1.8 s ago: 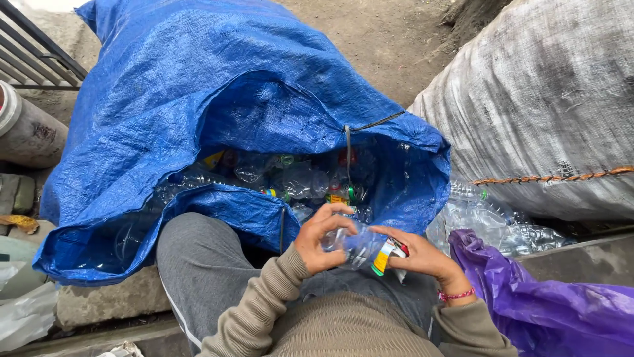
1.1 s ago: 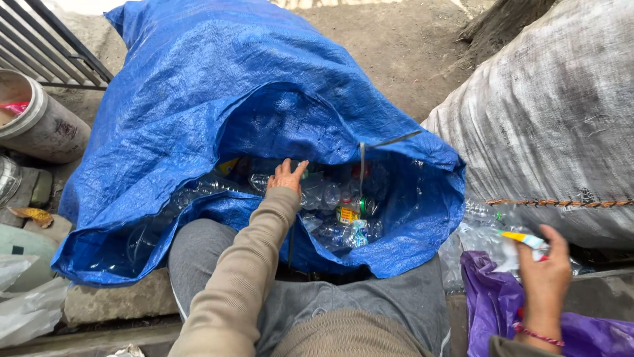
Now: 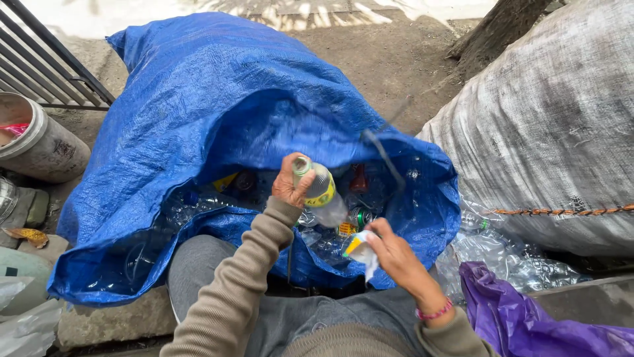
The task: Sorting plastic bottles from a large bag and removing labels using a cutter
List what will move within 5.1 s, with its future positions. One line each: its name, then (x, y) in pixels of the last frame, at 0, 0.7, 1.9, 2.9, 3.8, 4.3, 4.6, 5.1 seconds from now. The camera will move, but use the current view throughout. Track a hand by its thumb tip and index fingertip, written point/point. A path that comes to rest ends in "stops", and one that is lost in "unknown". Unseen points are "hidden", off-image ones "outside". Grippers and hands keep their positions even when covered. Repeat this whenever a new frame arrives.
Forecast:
yellow and white label: (362, 250) (344, 268) (335, 256) (342, 261) (345, 242) (351, 239) (342, 262) (362, 246)
red box cutter: hidden hidden hidden (353, 233) (354, 223) (360, 219) (348, 233) (385, 259)
clear bottle with green neck ring: (321, 194) (318, 219) (316, 222) (319, 229) (320, 233) (315, 244) (309, 237) (294, 205)
yellow-green label strip: (322, 192) (318, 222) (319, 233) (320, 245) (326, 243) (313, 250) (312, 245) (296, 228)
left hand: (311, 174)/(305, 159) (302, 187)/(293, 178) (309, 202)/(296, 194) (322, 220)/(306, 207) (314, 226)/(301, 216) (291, 211)/(280, 211) (299, 211)/(287, 212) (221, 191)/(216, 193)
right hand: (371, 238)/(368, 233) (349, 241)/(346, 206) (339, 235)/(331, 209) (330, 237)/(339, 231) (343, 224)/(345, 222) (348, 220)/(350, 217) (325, 242)/(331, 237) (356, 231)/(359, 230)

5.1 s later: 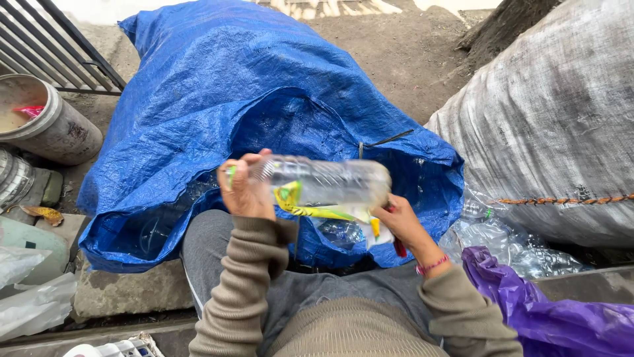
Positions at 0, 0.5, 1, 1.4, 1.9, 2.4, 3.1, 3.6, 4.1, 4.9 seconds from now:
yellow and white label: (376, 228) (457, 241) (518, 291) (562, 349) outside outside (626, 243) outside (516, 296) hidden
red box cutter: (398, 241) (488, 242) (560, 290) (631, 353) outside outside (583, 260) outside (526, 318) (538, 294)
clear bottle with green neck ring: (312, 182) (333, 180) (457, 178) (489, 227) hidden hidden hidden hidden hidden hidden
yellow-green label strip: (312, 207) (424, 215) (475, 284) (518, 298) outside outside (600, 221) outside (467, 290) hidden
purple plastic bag: (545, 317) (545, 317) (545, 317) (545, 317) outside outside (602, 265) (596, 265) (583, 253) (535, 264)
left hand: (244, 165)/(238, 166) (278, 164)/(279, 161) (404, 160)/(401, 153) (467, 309)/(489, 270) (473, 328)/(504, 298) outside/(533, 344) (487, 343)/(509, 291) (487, 209)/(502, 196) (510, 213)/(526, 191) (418, 228)/(424, 216)
right hand: (370, 213)/(373, 212) (471, 225)/(481, 223) (539, 276)/(530, 267) (592, 329)/(584, 324) outside outside outside outside (521, 272)/(514, 268) (502, 311)/(499, 287)

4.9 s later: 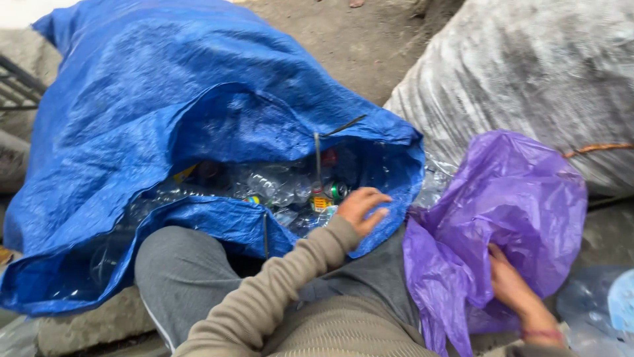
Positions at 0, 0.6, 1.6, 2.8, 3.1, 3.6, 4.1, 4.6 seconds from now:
red box cutter: (500, 257) (506, 238) (290, 72) (273, 194) (282, 208) (330, 215) (340, 222) (347, 205)
purple plastic bag: (495, 228) (456, 217) stops
large blue woven sack: (208, 139) (209, 147) (178, 117) (181, 134) stops
cloudy bottle with green neck ring: hidden hidden (266, 204) (253, 203) (267, 217) (278, 192) (296, 174) (468, 130)
left hand: (383, 213)/(388, 200) (175, 150)/(167, 112) (88, 137)/(89, 150) (230, 195)/(218, 172) (240, 198)/(235, 184) (199, 170)/(208, 156) (202, 165)/(196, 143) (220, 167)/(211, 152)
right hand: (473, 274)/(467, 253) (479, 250)/(462, 230) (284, 78)/(286, 72) (255, 217)/(240, 174) (263, 230)/(250, 186) (317, 185)/(313, 177) (338, 183)/(325, 178) (337, 164)/(343, 157)

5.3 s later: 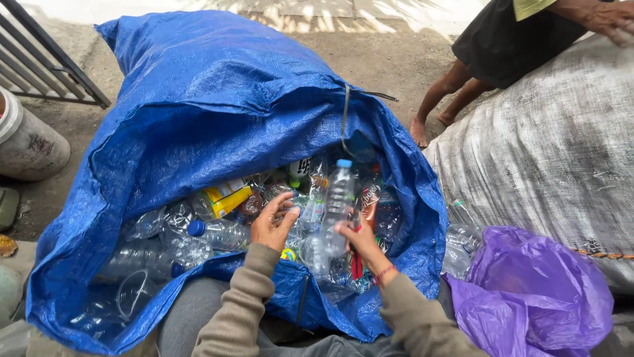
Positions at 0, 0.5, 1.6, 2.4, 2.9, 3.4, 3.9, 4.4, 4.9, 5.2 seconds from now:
red box cutter: (357, 253) (382, 283) (442, 279) (335, 292) (367, 301) (365, 309) (354, 318) (326, 260) (315, 264) (324, 281)
clear ribbed plastic bottle: (338, 208) (330, 245) (381, 226) hidden hidden hidden hidden hidden hidden hidden
blue bottle cap: (344, 164) (284, 218) (294, 227) hidden hidden hidden hidden hidden hidden hidden
small clear bottle with light blue cap: (317, 253) (317, 253) (317, 253) (310, 254) (327, 278) (325, 276) (295, 282) (303, 284) (302, 286) (307, 289)
left hand: (297, 210)/(291, 194) (301, 216)/(298, 210) (296, 208)/(301, 203) unknown
right hand: (334, 227)/(347, 208) (365, 246)/(360, 236) (411, 259)/(432, 234) (306, 256)/(318, 242) (349, 304)/(340, 256) (354, 287)/(347, 262) (339, 296)/(330, 280) (303, 268)/(306, 245) (314, 272)/(305, 245) (319, 271)/(307, 245)

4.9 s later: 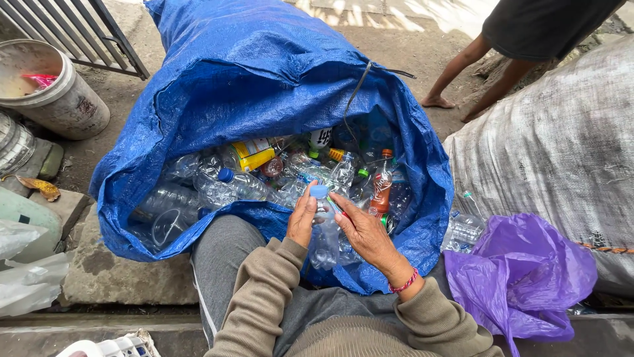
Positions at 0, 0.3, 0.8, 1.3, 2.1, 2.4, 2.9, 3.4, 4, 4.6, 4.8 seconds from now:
red box cutter: (338, 211) (344, 228) (354, 255) (352, 254) (375, 242) (357, 208) (369, 199) (360, 211) (362, 223) (358, 230) (368, 230)
small clear bottle with light blue cap: (324, 230) (328, 233) (323, 220) (324, 219) (340, 228) (339, 236) (341, 245) (332, 237) (332, 234) (332, 233) (325, 231)
left hand: (313, 198)/(316, 183) (318, 202)/(319, 183) (326, 206)/(309, 185) (330, 208)/(313, 187) (322, 206)/(319, 185) (331, 213)/(329, 187) (335, 222)/(327, 186) (322, 208)/(324, 189) (336, 217)/(331, 192) (339, 220)/(330, 197) (310, 204)/(320, 192)
right hand: (336, 218)/(330, 195) (341, 217)/(332, 196) (340, 216)/(331, 196) (342, 215)/(331, 195) (353, 204)/(344, 191) (337, 206)/(338, 203) (356, 197)/(357, 200) (341, 209)/(340, 201) (344, 209)/(346, 207) (347, 209)/(348, 208) (353, 214)/(353, 210)

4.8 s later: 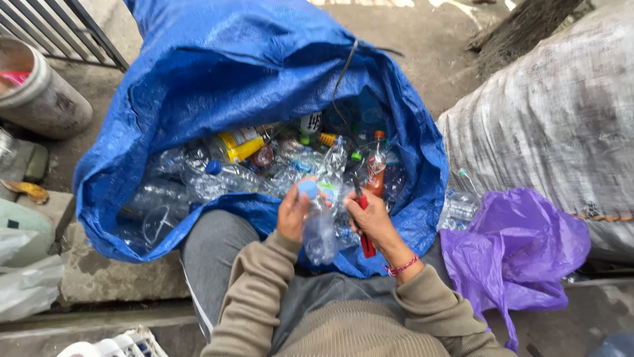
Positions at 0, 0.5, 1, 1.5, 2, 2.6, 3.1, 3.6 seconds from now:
red box cutter: (364, 220) (333, 214) (351, 238) (354, 242) (348, 248) (331, 209) (382, 244) (369, 255)
small clear bottle with light blue cap: (317, 225) (320, 228) (318, 225) (314, 222) (317, 223) (316, 217) (323, 231) (332, 208)
left hand: (303, 197)/(314, 184) (300, 190)/(311, 182) (298, 192)/(309, 183) (306, 195)/(312, 186) (302, 194)/(310, 185) (314, 204)/(313, 189) (300, 192)/(314, 185) (303, 190)/(299, 174)
right hand: (348, 205)/(348, 201) (335, 213)/(332, 219) (337, 210)/(334, 221) (335, 213)/(333, 225) (337, 212)/(325, 198) (335, 212)/(325, 197) (362, 199)/(355, 193) (374, 213)/(353, 212)

